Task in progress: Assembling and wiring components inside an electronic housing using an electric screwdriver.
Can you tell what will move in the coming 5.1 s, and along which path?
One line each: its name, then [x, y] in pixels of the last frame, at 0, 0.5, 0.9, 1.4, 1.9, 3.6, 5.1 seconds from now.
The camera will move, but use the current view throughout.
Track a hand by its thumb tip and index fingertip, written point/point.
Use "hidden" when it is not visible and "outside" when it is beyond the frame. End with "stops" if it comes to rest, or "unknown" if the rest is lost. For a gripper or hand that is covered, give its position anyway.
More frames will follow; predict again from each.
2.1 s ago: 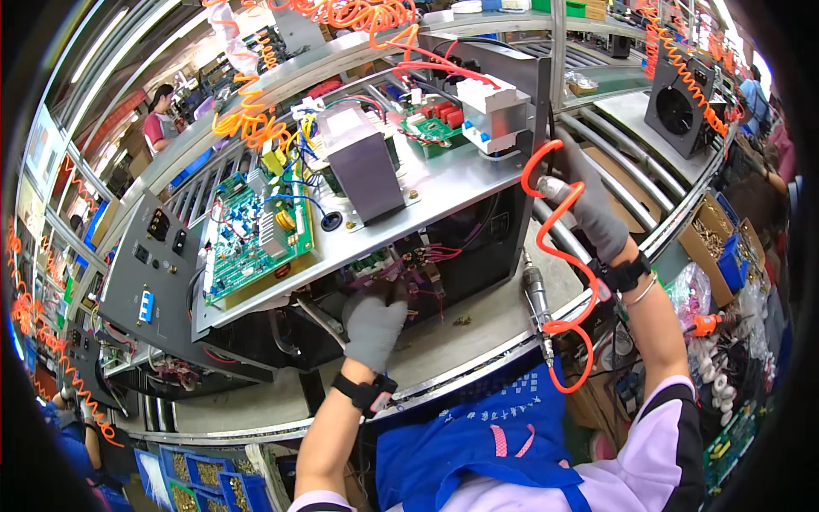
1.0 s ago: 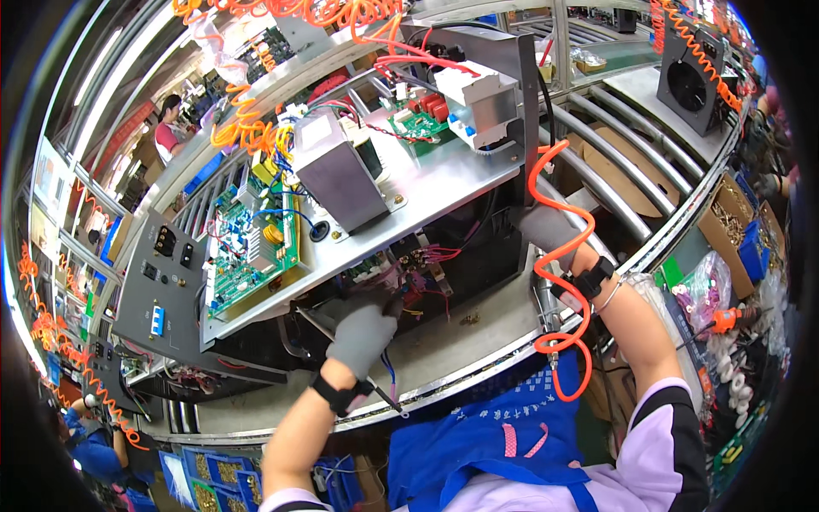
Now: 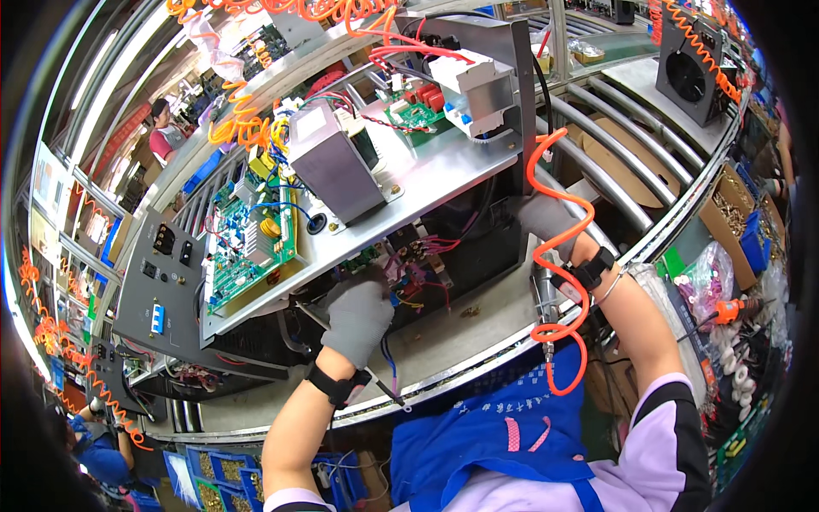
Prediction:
white-sleeved cable with ring terminal: [370, 372] [370, 372] [370, 372] [363, 351] [364, 346] hidden [342, 333]
left hand: [380, 296]/[380, 291] [401, 293]/[406, 287] [367, 326]/[361, 319] [337, 311]/[347, 312] [345, 316]/[338, 305] [454, 304]/[450, 295] [355, 372]/[350, 365]
right hand: [514, 205]/[517, 212] [515, 204]/[518, 210] [583, 244]/[573, 219] [429, 385]/[425, 354] [388, 361]/[386, 365] [386, 325]/[384, 311] unknown

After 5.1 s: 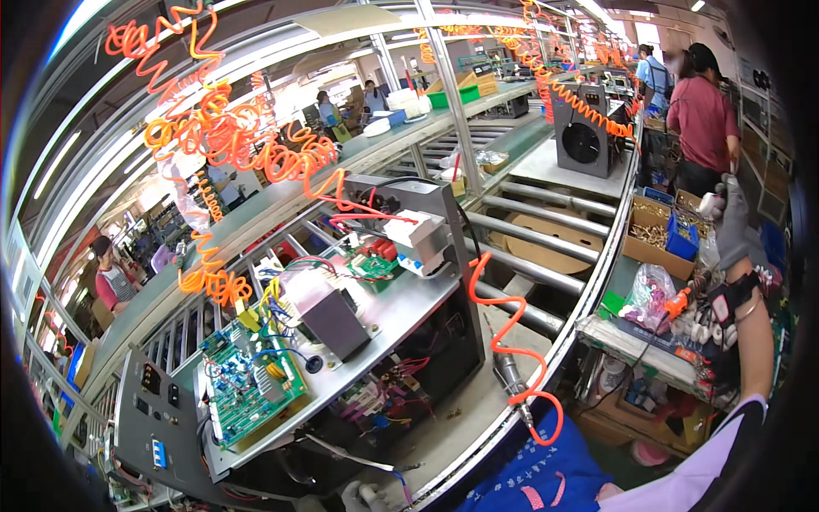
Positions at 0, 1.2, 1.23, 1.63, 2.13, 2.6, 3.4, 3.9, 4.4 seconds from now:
thick black cable: [732, 211] [416, 459] [418, 455] [409, 399] [425, 468] [446, 456] [452, 455] [450, 462] [432, 451]
white plastic cable gland: [712, 205] [434, 480] [434, 474] [442, 459] hidden hidden [502, 448] [486, 429] [477, 405]
left hand: [363, 491]/[356, 487] [448, 490]/[440, 478] [449, 485]/[443, 474] [415, 449]/[414, 425] [364, 432]/[382, 428] [394, 433]/[393, 432] [382, 446]/[381, 446] [368, 430]/[375, 433] [363, 420]/[367, 426]
right hand: [721, 184]/[714, 182] [429, 484]/[415, 469] [433, 474]/[420, 460] [440, 454]/[433, 438] [455, 473]/[447, 465] [469, 452]/[465, 449] [514, 444]/[516, 442] [485, 430]/[491, 418] [460, 457]/[454, 443]

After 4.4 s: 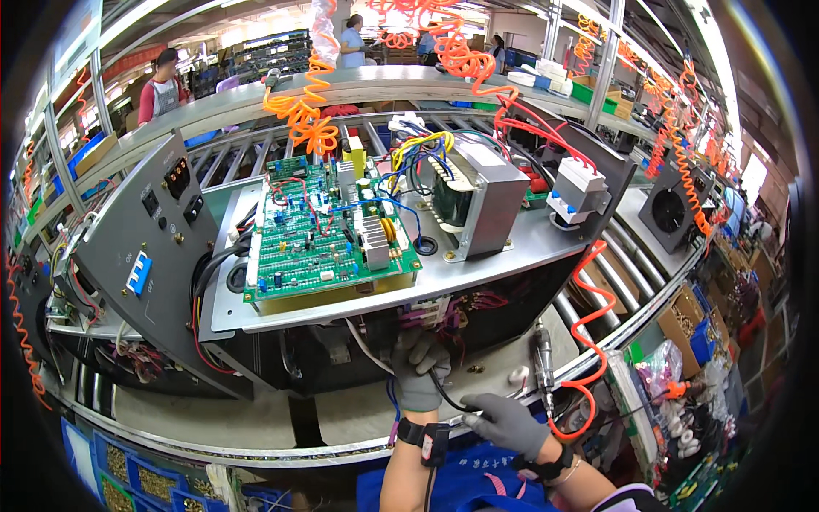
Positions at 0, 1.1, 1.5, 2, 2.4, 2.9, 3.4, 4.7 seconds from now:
thick black cable: [449, 399] [423, 343] [414, 340] hidden hidden hidden hidden [439, 384]
left hand: [398, 335]/[399, 342] [393, 336]/[410, 331] [384, 314]/[399, 308] [382, 309]/[395, 302] [371, 327]/[383, 320] [362, 349]/[372, 343] [349, 385]/[359, 379] [452, 337]/[461, 334]
right hand: [470, 417]/[467, 399] [418, 354]/[420, 326] [408, 353]/[419, 339] [406, 345]/[406, 364] [406, 355]/[409, 339] [393, 362]/[411, 356] [392, 357]/[391, 337] [389, 342]/[392, 333]

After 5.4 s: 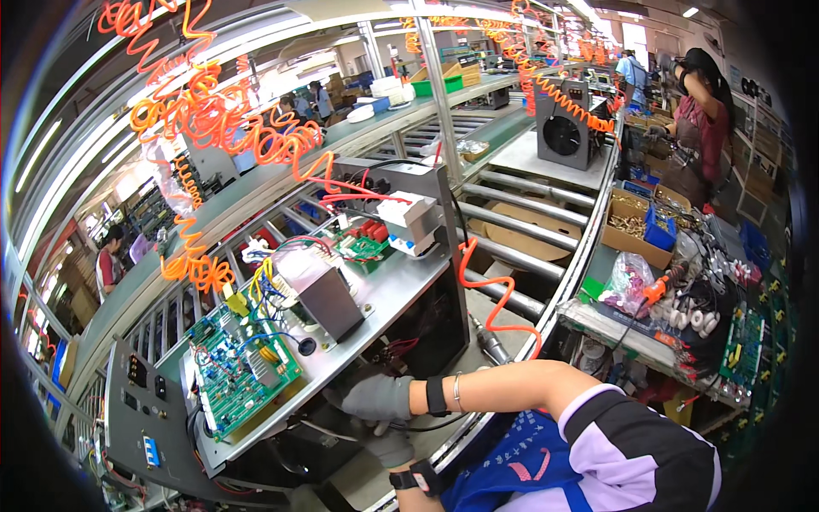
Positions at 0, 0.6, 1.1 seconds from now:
left hand: [356, 410]/[362, 411] [356, 405]/[363, 411] [394, 420]/[391, 409]
right hand: [358, 412]/[363, 411] [365, 411]/[361, 404] [337, 409]/[337, 396]

